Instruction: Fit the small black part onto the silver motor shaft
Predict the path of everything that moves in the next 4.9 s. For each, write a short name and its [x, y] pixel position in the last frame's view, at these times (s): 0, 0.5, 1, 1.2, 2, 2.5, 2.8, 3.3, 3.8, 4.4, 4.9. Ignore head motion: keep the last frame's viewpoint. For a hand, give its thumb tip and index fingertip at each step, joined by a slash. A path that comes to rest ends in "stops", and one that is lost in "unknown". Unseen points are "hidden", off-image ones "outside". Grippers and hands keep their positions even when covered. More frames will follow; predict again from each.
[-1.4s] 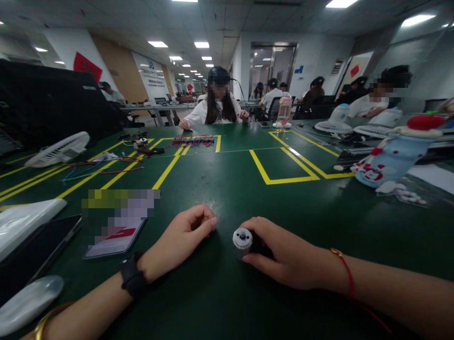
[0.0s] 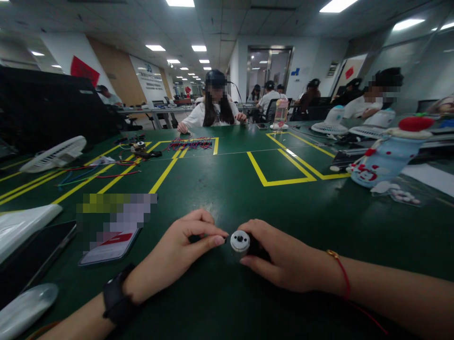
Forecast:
small black ring-shaped part: [226, 238] [226, 253] [224, 255] [224, 255] [225, 255] [239, 232] [239, 238] stops
left hand: [223, 238]/[230, 241] [225, 255]/[228, 261] [209, 215]/[204, 225] [213, 222]/[207, 229] [224, 257]/[227, 255] [236, 236]/[244, 237] [231, 242]/[245, 239] [220, 229]/[225, 226] [207, 214]/[205, 225] [214, 223]/[208, 226] [234, 237]/[246, 235]

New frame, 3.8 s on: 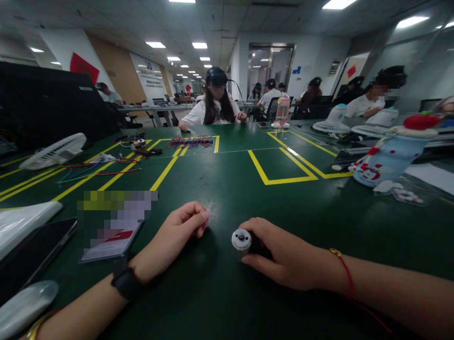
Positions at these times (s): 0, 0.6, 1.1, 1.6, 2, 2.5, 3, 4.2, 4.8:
small black ring-shaped part: [241, 237] [241, 237] [241, 235] [227, 235] [226, 253] [225, 254] [225, 254] [225, 256] [241, 234]
left hand: [209, 212]/[206, 223] [215, 221]/[209, 224] [235, 235]/[248, 234] [224, 235]/[231, 239] [226, 253]/[230, 258] [212, 217]/[204, 228] [216, 224]/[207, 232] [224, 261]/[228, 255] [234, 234]/[251, 231]

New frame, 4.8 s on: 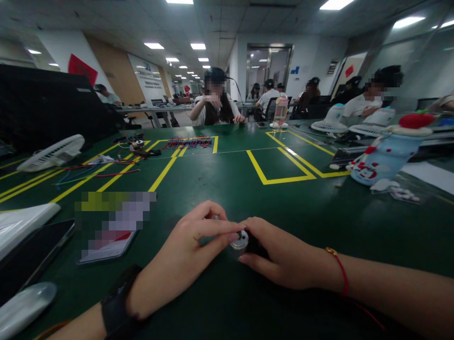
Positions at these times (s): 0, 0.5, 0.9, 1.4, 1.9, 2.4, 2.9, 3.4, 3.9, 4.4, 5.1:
small black ring-shaped part: [239, 233] [238, 235] [239, 236] [239, 236] [239, 236] [240, 233] [223, 242] [223, 251] [223, 251] [223, 251] [238, 231]
left hand: [232, 234]/[249, 230] [229, 234]/[244, 234] [214, 218]/[204, 234] [213, 217]/[203, 232] [216, 224]/[216, 232] [236, 232]/[244, 236] [222, 240]/[227, 244] [214, 224]/[221, 226] [203, 211]/[210, 207] [216, 267]/[228, 247] [232, 234]/[250, 225]

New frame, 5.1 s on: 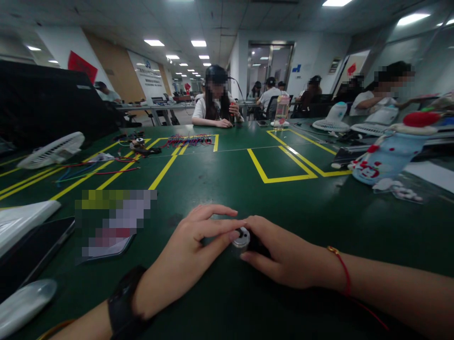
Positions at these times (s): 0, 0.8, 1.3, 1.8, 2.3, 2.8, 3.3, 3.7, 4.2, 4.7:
small black ring-shaped part: [239, 230] [240, 234] [240, 234] [240, 234] [240, 233] [222, 231] [224, 252] stops
left hand: [233, 233]/[251, 224] [214, 215]/[220, 220] [209, 209]/[212, 212] [222, 229]/[232, 222] [238, 232]/[244, 231] [221, 232]/[226, 231] [223, 254]/[231, 253] [209, 214]/[218, 214] [209, 220]/[218, 223] [209, 225]/[220, 229]

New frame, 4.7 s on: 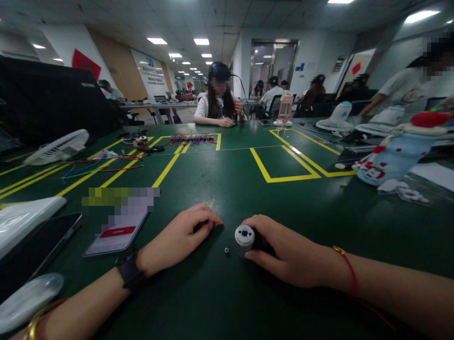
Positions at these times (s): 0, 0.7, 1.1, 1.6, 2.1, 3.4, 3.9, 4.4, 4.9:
small black ring-shaped part: [227, 250] [227, 250] [233, 225] [243, 232] [243, 233] [243, 233] [244, 231] [235, 224] [224, 249]
left hand: [212, 223]/[223, 227] [222, 258]/[229, 242] [232, 229]/[238, 228] [235, 233]/[250, 231] [218, 216]/[226, 217] [222, 221]/[228, 217] [241, 231]/[249, 233] [233, 225]/[238, 228] [225, 251]/[232, 251]

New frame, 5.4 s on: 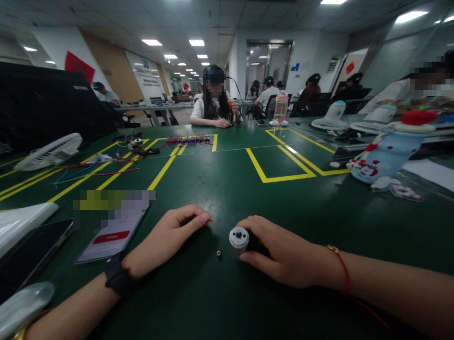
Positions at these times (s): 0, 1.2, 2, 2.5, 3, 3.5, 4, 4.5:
small black ring-shaped part: [219, 253] [222, 233] [238, 234] stops
left hand: [210, 216]/[213, 225] [221, 238]/[226, 236] [228, 233]/[246, 227] [206, 207]/[211, 209] [208, 210]/[211, 212] [210, 212]/[214, 214] [223, 232]/[229, 232] [234, 231]/[241, 234]

